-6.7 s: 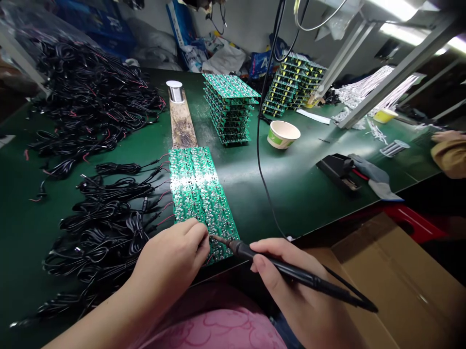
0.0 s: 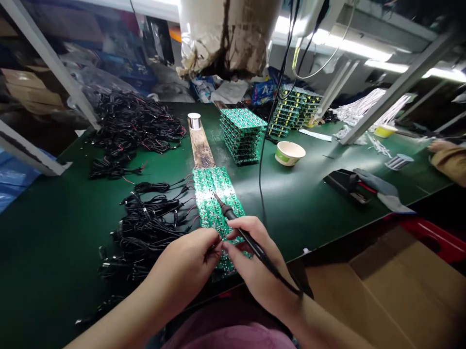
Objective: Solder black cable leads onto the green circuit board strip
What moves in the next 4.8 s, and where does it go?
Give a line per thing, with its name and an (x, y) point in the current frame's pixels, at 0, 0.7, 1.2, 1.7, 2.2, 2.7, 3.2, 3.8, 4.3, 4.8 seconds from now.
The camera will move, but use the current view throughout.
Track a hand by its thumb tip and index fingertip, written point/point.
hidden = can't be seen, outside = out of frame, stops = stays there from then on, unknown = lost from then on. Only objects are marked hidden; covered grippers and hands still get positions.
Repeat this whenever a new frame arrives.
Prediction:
black soldering iron: (245, 236) (251, 232) (299, 242) (290, 245) (286, 248) (295, 243) (300, 237) (294, 246) (291, 246) (303, 245)
bunch of short black and red cable leads: (215, 248) (216, 242) (223, 239) (224, 237) (225, 238) (225, 237) (224, 238) (225, 242) stops
left hand: (223, 248)/(213, 258) (223, 237)/(221, 245) (222, 235)/(218, 242) (221, 235)/(217, 242) (222, 235)/(219, 242) (221, 235)/(218, 242) (221, 234)/(225, 230) (223, 239)/(220, 245) (223, 242)/(221, 246) (223, 243)/(221, 247)
right hand: (232, 244)/(230, 228) (238, 237)/(233, 221) (283, 238)/(276, 232) (276, 240)/(271, 244) (272, 244)/(267, 242) (281, 238)/(276, 240) (286, 233)/(279, 230) (280, 240)/(276, 245) (275, 241)/(273, 249) (289, 239)/(286, 241)

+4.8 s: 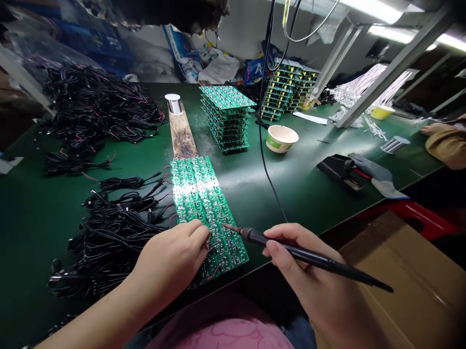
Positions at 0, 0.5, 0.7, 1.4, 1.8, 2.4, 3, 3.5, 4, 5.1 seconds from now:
black soldering iron: (288, 249) (281, 228) (279, 225) (267, 225) (269, 229) (264, 231) (270, 227) (270, 236) (264, 232) (264, 237)
bunch of short black and red cable leads: (205, 241) (193, 215) (193, 221) (195, 225) (200, 218) (202, 221) stops
left hand: (203, 244)/(201, 247) (197, 213)/(190, 223) (199, 221)/(198, 226) (196, 225)/(196, 231) (198, 219)/(194, 226) (200, 219)/(195, 227) (200, 220)/(194, 229) (202, 221)/(199, 227) (202, 221)/(199, 229) (201, 222)/(198, 231)
right hand: (272, 243)/(268, 244) (270, 223)/(265, 221) (264, 221)/(258, 219) (249, 226)/(246, 216) (256, 224)/(249, 220) (248, 225)/(242, 227) (251, 222)/(247, 223) (256, 230)/(252, 233) (249, 227)/(245, 230) (244, 234)/(242, 234)

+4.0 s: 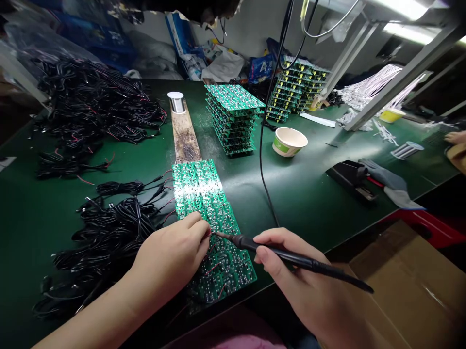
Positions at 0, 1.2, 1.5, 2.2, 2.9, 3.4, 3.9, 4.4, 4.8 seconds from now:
black soldering iron: (279, 254) (278, 260) (285, 260) (283, 216) (215, 155) (209, 154) (229, 172) (237, 212) (225, 207)
bunch of short black and red cable leads: (206, 235) (206, 234) (206, 234) (187, 193) (200, 223) (198, 217) (196, 214) (193, 210) (197, 214)
left hand: (205, 232)/(201, 240) (205, 233)/(201, 242) (206, 233)/(201, 241) (186, 197)/(184, 206) (198, 222)/(196, 228) (195, 214)/(195, 227) (197, 213)/(196, 220) (205, 210)/(202, 217) (205, 213)/(204, 221)
right hand: (261, 247)/(256, 250) (256, 256)/(252, 255) (262, 254)/(258, 253) (264, 212)/(260, 214) (203, 155)/(199, 156) (202, 155)/(198, 156) (216, 171)/(213, 166) (219, 220)/(220, 200) (215, 216)/(208, 200)

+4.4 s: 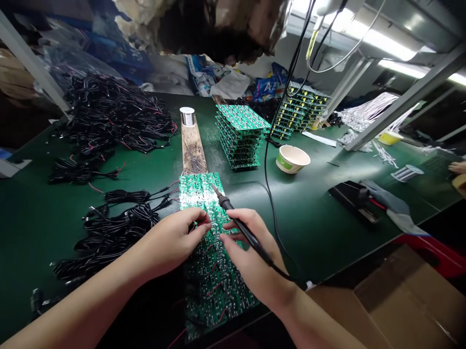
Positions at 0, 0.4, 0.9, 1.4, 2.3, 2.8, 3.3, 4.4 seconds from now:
black soldering iron: (244, 230) (231, 224) (281, 249) (276, 253) (287, 254) (299, 252) (277, 250) (282, 247)
bunch of short black and red cable leads: (199, 224) (203, 229) (205, 231) (205, 232) (205, 233) (202, 229) stops
left hand: (211, 225)/(207, 232) (211, 228)/(209, 236) (205, 232)/(201, 240) (207, 234)/(200, 241) (208, 233)/(200, 242) (216, 232)/(209, 242) (207, 226)/(202, 235) (206, 228)/(200, 237)
right hand: (226, 237)/(228, 217) (221, 232)/(216, 215) (268, 243)/(260, 238) (261, 246)/(253, 248) (271, 246)/(264, 245) (284, 246)/(275, 242) (262, 243)/(255, 244) (268, 240)/(260, 237)

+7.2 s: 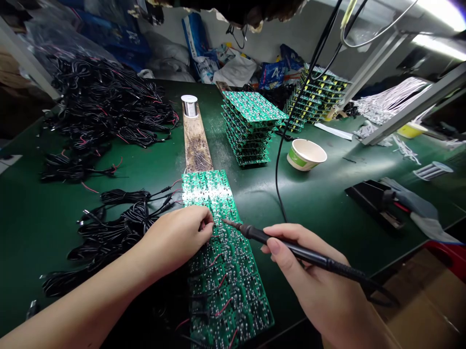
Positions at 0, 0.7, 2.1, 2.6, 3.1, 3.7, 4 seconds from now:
black soldering iron: (290, 247) (284, 244) (298, 248) (303, 239) (297, 232) (302, 239) (299, 238)
bunch of short black and red cable leads: (205, 224) (206, 221) (208, 221) (201, 199) (201, 212) (202, 205) (198, 205)
left hand: (208, 224)/(206, 232) (207, 218)/(202, 227) (209, 220)/(200, 231) (205, 207)/(196, 215) (186, 222)/(196, 228) (206, 209)/(209, 215) (204, 208)/(207, 213)
right hand: (270, 239)/(263, 238) (264, 236)/(258, 235) (278, 235)/(270, 234) (288, 230)/(278, 230) (281, 225)/(274, 225) (286, 229)/(277, 229) (284, 228)/(275, 228)

